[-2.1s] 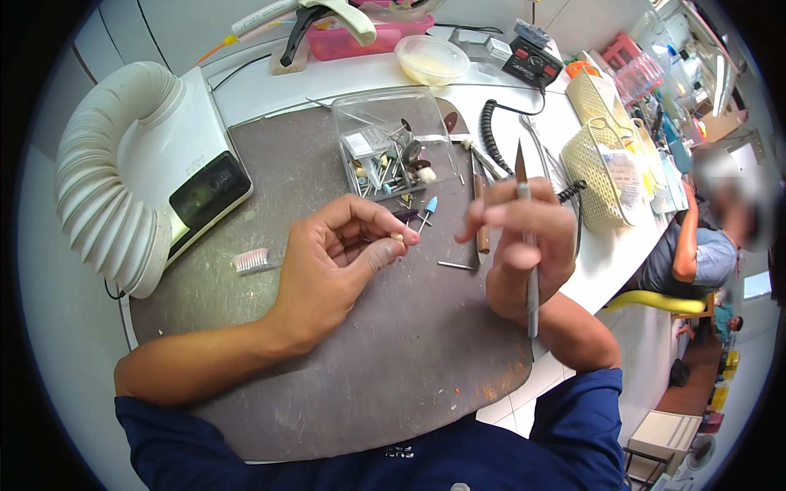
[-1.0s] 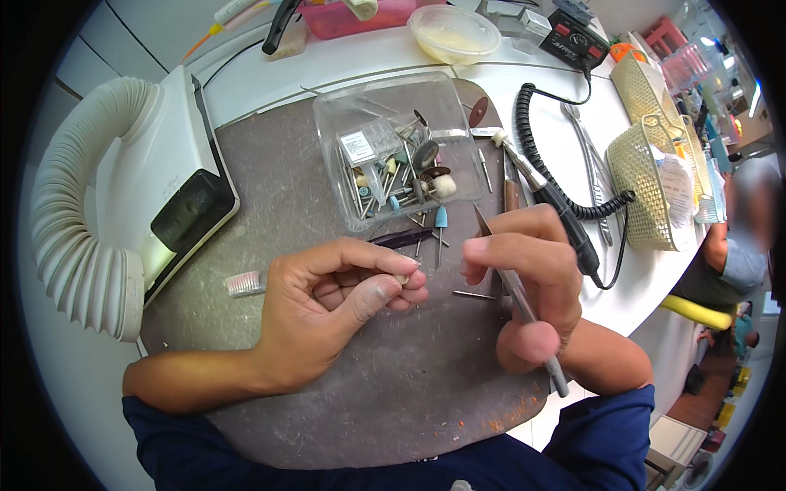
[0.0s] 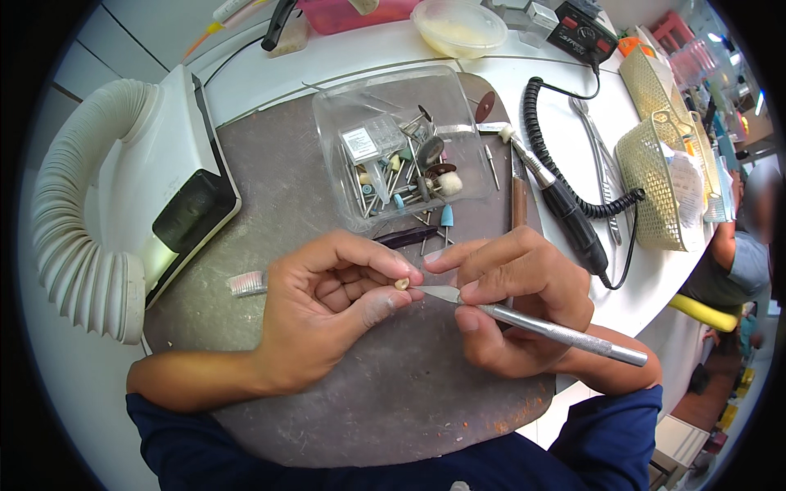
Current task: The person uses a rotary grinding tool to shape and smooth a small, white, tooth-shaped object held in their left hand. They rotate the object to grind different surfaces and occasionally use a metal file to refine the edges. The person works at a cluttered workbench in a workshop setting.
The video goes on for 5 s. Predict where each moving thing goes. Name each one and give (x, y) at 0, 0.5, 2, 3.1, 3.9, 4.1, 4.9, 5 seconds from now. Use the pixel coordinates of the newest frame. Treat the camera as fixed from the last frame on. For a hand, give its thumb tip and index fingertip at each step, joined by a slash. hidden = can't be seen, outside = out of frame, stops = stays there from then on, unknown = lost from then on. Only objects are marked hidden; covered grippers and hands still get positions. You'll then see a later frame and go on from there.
small white tooth crown: (402, 284) (402, 286) (401, 281) (410, 292) (430, 310) (431, 315) (434, 333) (434, 333)
silver metal craft knife: (534, 324) (536, 322) (516, 340) (571, 291) (519, 402) (518, 406) (504, 412) (509, 419)
left hand: (398, 298)/(398, 271) (401, 298)/(399, 274) (390, 281)/(407, 269) (405, 285)/(417, 283) (420, 311)/(430, 299) (421, 321)/(433, 311) (415, 314)/(402, 312) (411, 321)/(389, 324)
right hand: (461, 309)/(471, 285) (445, 303)/(461, 287) (446, 300)/(462, 288) (523, 245)/(542, 195) (512, 389)/(520, 389) (514, 395)/(521, 394) (500, 405)/(508, 410) (504, 414)/(513, 418)

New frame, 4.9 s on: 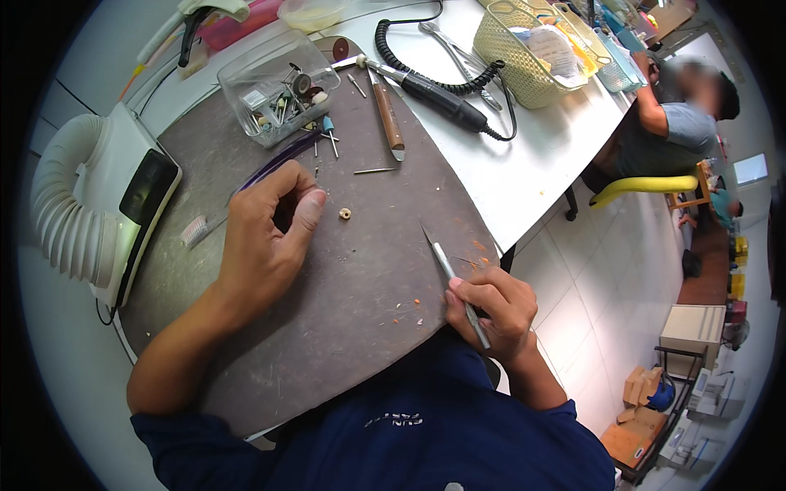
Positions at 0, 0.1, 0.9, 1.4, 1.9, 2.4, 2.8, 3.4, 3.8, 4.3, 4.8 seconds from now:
silver metal craft knife: (456, 287) (466, 295) (392, 205) (379, 212) stops
left hand: (324, 205)/(313, 207) (321, 209)/(305, 219) (363, 438)/(360, 438) (334, 392)/(330, 378) (327, 357)/(315, 332) (329, 333)/(310, 307) (332, 302)/(311, 274) (346, 246)/(323, 217) (344, 246)/(318, 217) (338, 258)/(305, 228) (328, 265)/(292, 233)
right hand: (454, 288)/(460, 286) (464, 297)/(470, 293) (393, 262)/(390, 202) (510, 343)/(512, 334) (516, 424)/(540, 410) (513, 438)/(531, 430) (519, 431)/(537, 424) (525, 424)/(542, 420) (526, 412)/(545, 407) (532, 401)/(550, 394) (546, 337)/(561, 326)

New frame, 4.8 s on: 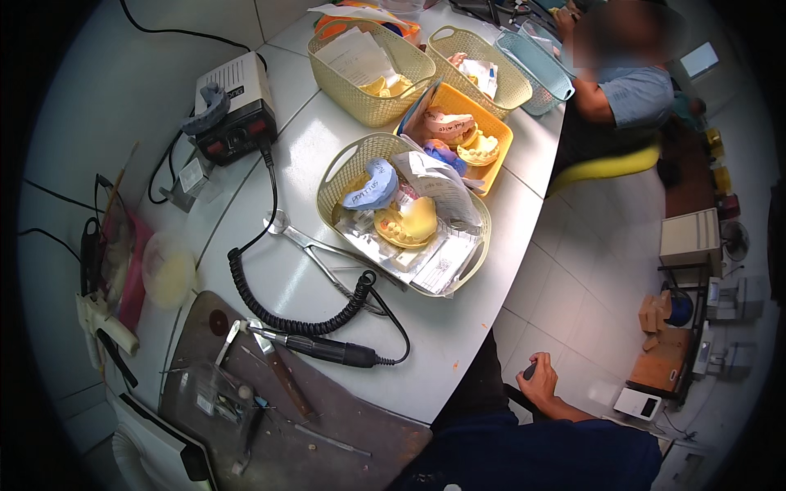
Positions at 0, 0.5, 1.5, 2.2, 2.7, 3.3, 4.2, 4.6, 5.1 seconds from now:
left hand: (319, 403)/(281, 393) (325, 422)/(285, 419) (404, 482)/(411, 479) (302, 438)/(295, 431) (284, 441)/(280, 436) (294, 443)/(292, 440) (308, 449)/(306, 451) (307, 455)/(302, 458) (309, 456)/(304, 460)
right hand: (523, 373)/(535, 359) (520, 370)/(528, 361) (487, 394)/(479, 391) (450, 328)/(492, 300) (468, 281)/(495, 230) (474, 269)/(487, 228) (501, 271)/(484, 250) stops

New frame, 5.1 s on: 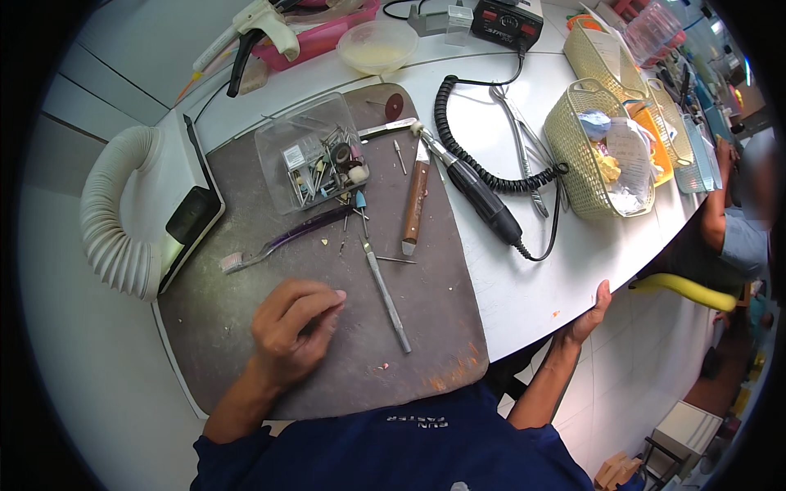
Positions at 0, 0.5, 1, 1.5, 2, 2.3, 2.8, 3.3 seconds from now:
silver metal craft knife: (384, 295) (384, 295) (384, 295) (401, 282) (415, 257) (413, 265) (393, 214) (360, 148)
black rotary grinding handpiece: (475, 193) (475, 193) (475, 193) (473, 165) (461, 211) (438, 234) (442, 235) (455, 242)
clear plastic box of burs: (312, 155) (312, 155) (312, 155) (312, 155) (312, 155) (312, 155) (312, 155) (275, 111)
purple toothbrush: (287, 237) (287, 237) (287, 237) (287, 237) (287, 237) (287, 237) (287, 237) (234, 226)
thin metal rod: (397, 260) (397, 260) (397, 260) (409, 260) (412, 254) stops
wooden-handled knife: (415, 199) (415, 199) (415, 199) (415, 199) (415, 199) (415, 199) (412, 176) (410, 173)
left hand: (338, 303)/(338, 296) (336, 299)/(344, 290) (405, 312)/(411, 305) (395, 287)/(403, 282) (392, 339)/(398, 332) (391, 333)/(404, 325) (381, 280)/(395, 267) (350, 184)/(358, 174)
right hand: (608, 284)/(599, 261) (606, 278)/(611, 260) (515, 223)/(522, 195) (484, 185)/(482, 155) (452, 225)/(455, 195) (438, 246)/(429, 209) (445, 253)/(432, 210) (453, 255)/(453, 229)

